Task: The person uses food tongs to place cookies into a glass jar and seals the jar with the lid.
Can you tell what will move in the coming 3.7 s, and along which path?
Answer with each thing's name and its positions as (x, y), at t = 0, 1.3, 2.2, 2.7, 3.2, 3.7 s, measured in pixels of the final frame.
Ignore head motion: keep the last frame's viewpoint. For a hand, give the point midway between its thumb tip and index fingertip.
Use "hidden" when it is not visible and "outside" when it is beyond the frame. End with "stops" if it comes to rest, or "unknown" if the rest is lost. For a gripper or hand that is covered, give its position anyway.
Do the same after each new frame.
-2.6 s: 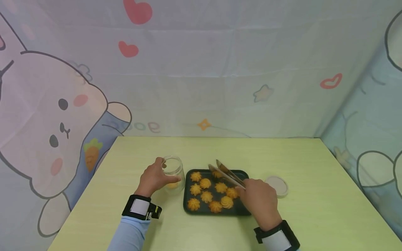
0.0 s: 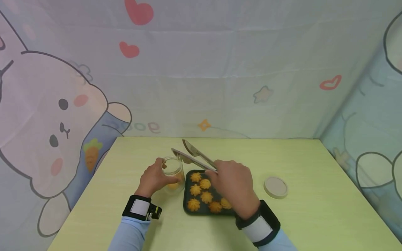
metal food tongs: (200, 160) (214, 176) (208, 179) stops
right hand: (217, 171) (228, 186) (222, 188) (221, 191) (222, 190) (223, 189)

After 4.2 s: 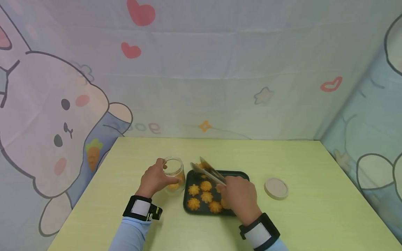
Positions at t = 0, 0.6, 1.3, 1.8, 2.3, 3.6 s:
metal food tongs: (212, 174) (209, 165) (192, 161) (191, 159) (207, 159) (226, 176)
golden star-shaped cookie: (200, 167) (195, 155) (176, 152) hidden hidden hidden
right hand: (227, 185) (225, 177) (211, 174) (210, 172) (223, 172) (238, 186)

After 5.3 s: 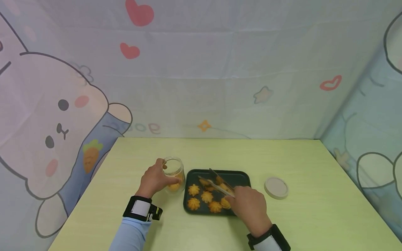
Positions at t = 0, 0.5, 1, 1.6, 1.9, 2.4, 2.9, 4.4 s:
metal food tongs: (221, 186) (220, 187) (220, 185) (220, 184) (220, 181) (219, 174) (210, 166) (198, 161)
golden swirl cookie: (208, 183) (209, 181) (208, 180) (208, 178) (208, 174) (205, 167) (196, 159) hidden
right hand: (234, 195) (233, 195) (233, 195) (234, 193) (235, 191) (234, 186) (226, 179) (217, 175)

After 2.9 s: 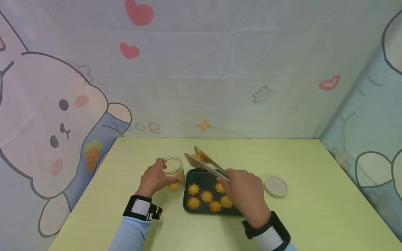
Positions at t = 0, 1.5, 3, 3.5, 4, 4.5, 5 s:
metal food tongs: (210, 165) (198, 161) (257, 186) (261, 197) (258, 193) (252, 189) (251, 188)
golden ridged cookie: hidden hidden (243, 193) (244, 191) (241, 184) (238, 179) (239, 178)
golden star-shaped cookie: hidden hidden (231, 193) (231, 193) (228, 186) (225, 183) (225, 182)
right hand: (226, 178) (217, 174) (267, 198) (271, 207) (267, 204) (263, 203) (263, 203)

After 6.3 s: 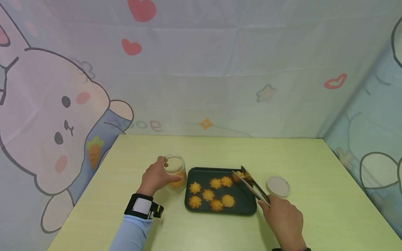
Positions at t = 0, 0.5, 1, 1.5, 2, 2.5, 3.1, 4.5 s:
metal food tongs: (253, 187) (253, 185) (249, 182) (238, 177) (223, 171) (205, 165) (190, 164) (229, 167)
golden ridged cookie: (241, 175) (240, 172) (235, 170) (223, 166) (207, 160) (190, 156) (175, 156) hidden
right hand: (265, 201) (264, 199) (260, 194) (251, 187) (236, 180) (223, 179) (210, 177) (242, 180)

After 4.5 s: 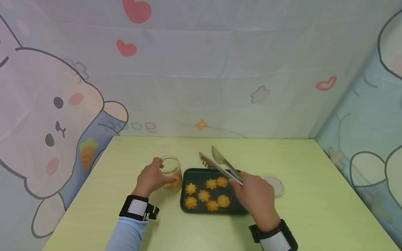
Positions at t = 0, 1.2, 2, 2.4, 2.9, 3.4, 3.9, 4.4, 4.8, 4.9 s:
metal food tongs: (224, 167) (237, 186) (236, 186) (238, 186) (238, 186) (237, 186) (238, 185) stops
right hand: (238, 180) (249, 197) (249, 197) (249, 197) stops

